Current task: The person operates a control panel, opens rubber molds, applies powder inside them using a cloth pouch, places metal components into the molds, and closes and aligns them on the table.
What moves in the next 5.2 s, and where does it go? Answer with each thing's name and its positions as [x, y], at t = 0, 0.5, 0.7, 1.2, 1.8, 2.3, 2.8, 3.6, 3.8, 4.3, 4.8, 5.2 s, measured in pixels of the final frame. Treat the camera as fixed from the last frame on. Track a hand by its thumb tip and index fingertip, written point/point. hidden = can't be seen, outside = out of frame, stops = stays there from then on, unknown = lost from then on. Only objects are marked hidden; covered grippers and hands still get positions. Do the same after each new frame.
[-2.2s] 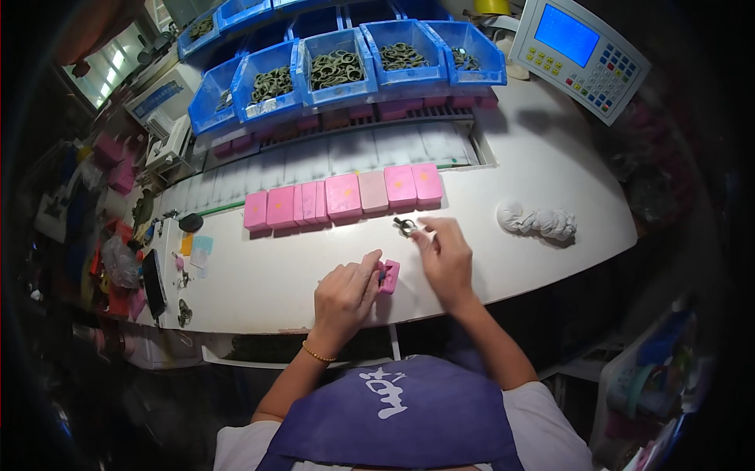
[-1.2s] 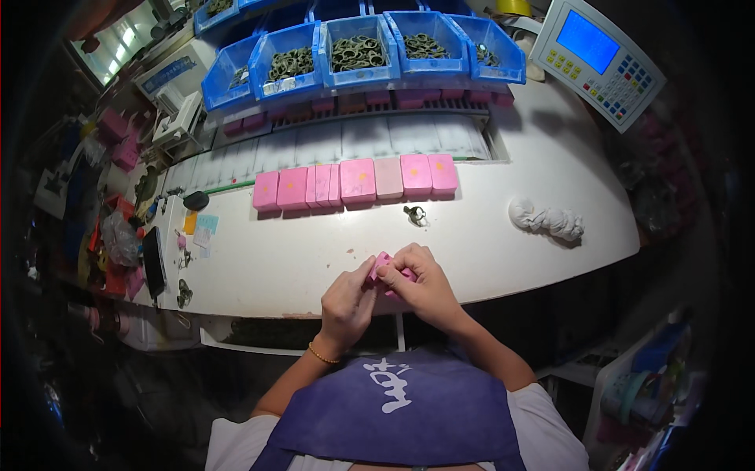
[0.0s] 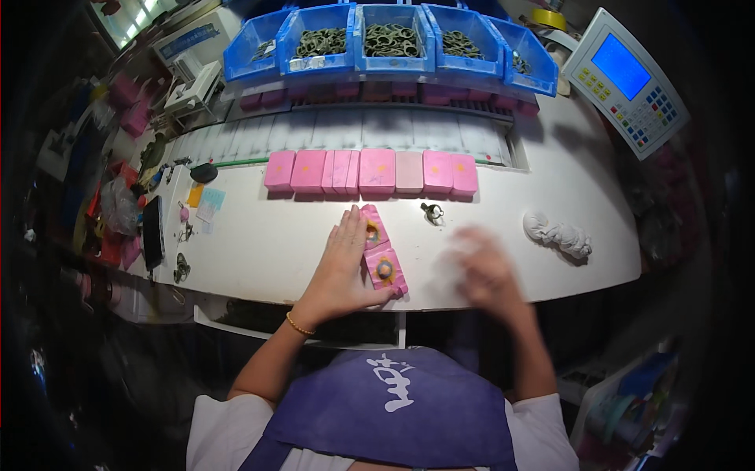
pink rubber mold: [380, 250] [384, 248] [381, 245] [389, 247] [397, 247] [397, 218] [398, 230] [342, 230] [353, 231] [366, 231] [376, 225] [391, 234]
white cloth powder pouch: [557, 235] [456, 266] [403, 264] [408, 218] [493, 239] hidden hidden [511, 215] [416, 172] [527, 232] stops
left hand: [391, 292]/[360, 215] [396, 290]/[361, 207] [398, 288]/[360, 206] [404, 286]/[361, 201] [398, 258]/[374, 207] [408, 256]/[404, 237] [421, 260]/[401, 230] [363, 224]/[338, 181] [378, 227]/[355, 180] [384, 225]/[365, 183] [379, 204]/[382, 208] [382, 221]/[397, 223]
right hand: [469, 277]/[452, 260] [465, 279]/[440, 266] [423, 282]/[394, 261] [417, 253]/[396, 231] [392, 239]/[394, 235] [418, 192]/[407, 185] [477, 216]/[480, 193] [518, 242]/[506, 208] [436, 212]/[407, 186] [499, 231]/[485, 194] [393, 262]/[378, 248] [400, 248]/[401, 215]

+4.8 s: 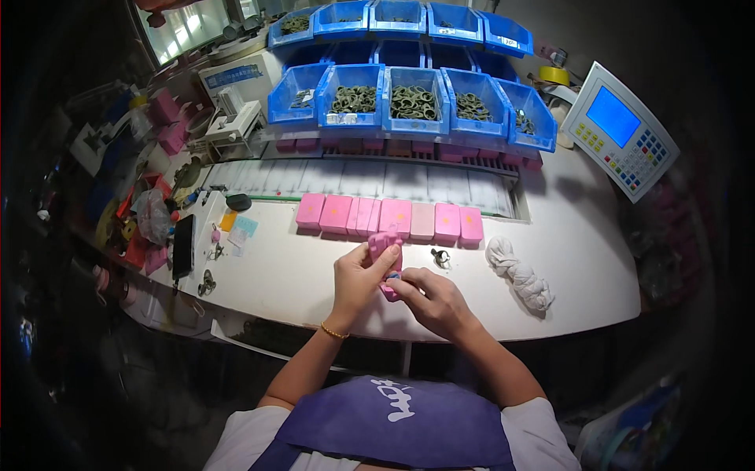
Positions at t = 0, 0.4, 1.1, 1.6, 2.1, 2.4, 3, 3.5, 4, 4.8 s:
pink rubber mold: [388, 264] [402, 271] [418, 278] [422, 287] [426, 283] [357, 272] [333, 276] [359, 287] [362, 282] [365, 283]
left hand: [392, 246]/[394, 250] [394, 260]/[406, 263] [411, 290]/[411, 265] [414, 298]/[419, 273] [399, 299]/[417, 276] [345, 282]/[346, 258] [328, 286]/[315, 253] [354, 297]/[340, 267] [362, 295]/[346, 264] [360, 296]/[346, 264]
right hand: [400, 296]/[389, 282] [407, 284]/[409, 255] [418, 290]/[422, 266] [425, 290]/[428, 279] [396, 301]/[409, 272] [445, 288]/[448, 286] [607, 212]/[617, 202] [639, 165]/[639, 176] stops

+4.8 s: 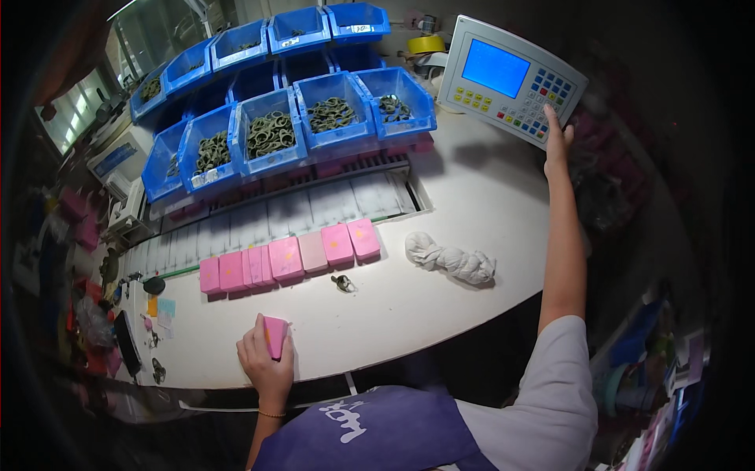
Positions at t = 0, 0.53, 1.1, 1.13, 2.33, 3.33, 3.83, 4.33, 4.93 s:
pink rubber mold: [275, 336] [259, 338] [262, 333] [261, 333] [193, 288] [149, 252] stops
dark green ring with stem: [342, 283] [342, 283] [342, 283] [342, 283] [342, 283] [342, 283] [334, 296] [328, 306] [307, 210]
pink rubber mold: [365, 239] [365, 239] [365, 239] [365, 239] [365, 239] [365, 239] [365, 239] [366, 237] [364, 291]
left hand: [285, 342]/[259, 318] [271, 343]/[250, 328] [272, 342]/[253, 331] [271, 343]/[252, 332] [223, 284]/[206, 287] [264, 311]/[261, 304] [320, 310]/[321, 296] [317, 299]/[320, 305] [300, 205]/[307, 206]
right hand: [547, 107]/[551, 116] [503, 149]/[541, 140] [443, 214]/[450, 196] [451, 204]/[462, 186] [418, 279]/[421, 252] [375, 257]/[362, 209] [347, 297]/[347, 302] [368, 260]/[359, 207] [358, 314]/[368, 264]

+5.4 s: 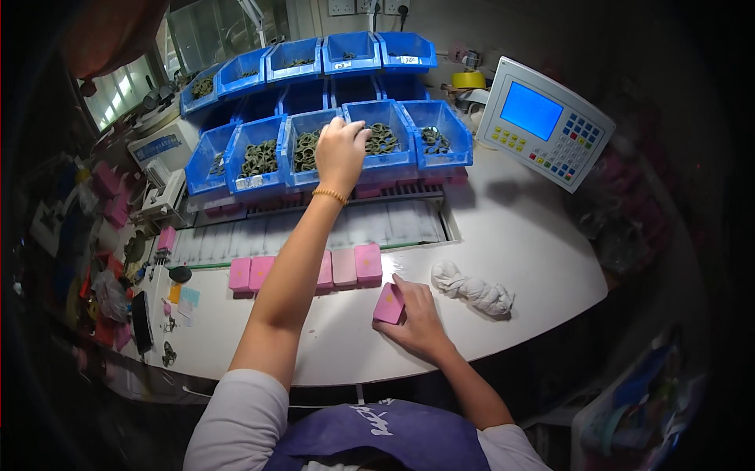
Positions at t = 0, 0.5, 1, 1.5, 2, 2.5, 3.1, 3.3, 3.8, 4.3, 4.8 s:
pink rubber mold: [389, 304] [361, 313] [366, 321] [366, 313] [367, 314] [365, 314] [356, 318] [356, 319] [364, 318] [359, 320] [382, 344]
left hand: [366, 127]/[361, 127] [369, 332]/[369, 305] [371, 331]/[364, 307] [377, 327]/[364, 302] [380, 328]/[364, 304] [364, 330]/[362, 297] [353, 317]/[354, 301] [350, 318]/[353, 301] [341, 314]/[340, 297] [329, 303]/[329, 291] [372, 308]/[373, 290]
right hand: [379, 325]/[397, 277] [370, 342]/[373, 287] [375, 318]/[364, 303] [372, 309]/[371, 296] [379, 306]/[375, 291] [374, 310]/[373, 293] [370, 316]/[371, 297] [370, 316]/[371, 297] [396, 307]/[393, 288] [388, 329]/[377, 307] [381, 325]/[373, 311]

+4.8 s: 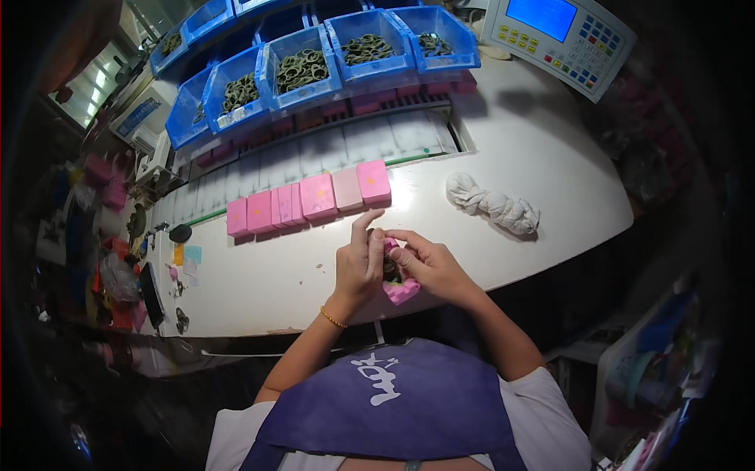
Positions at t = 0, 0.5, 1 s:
pink rubber mold: [396, 273] [397, 267] [396, 255]
left hand: [381, 233]/[380, 212] [410, 284]/[410, 266] [406, 282]/[404, 261]
right hand: [393, 251]/[383, 237] [403, 224]/[397, 222] [394, 221]/[396, 226]

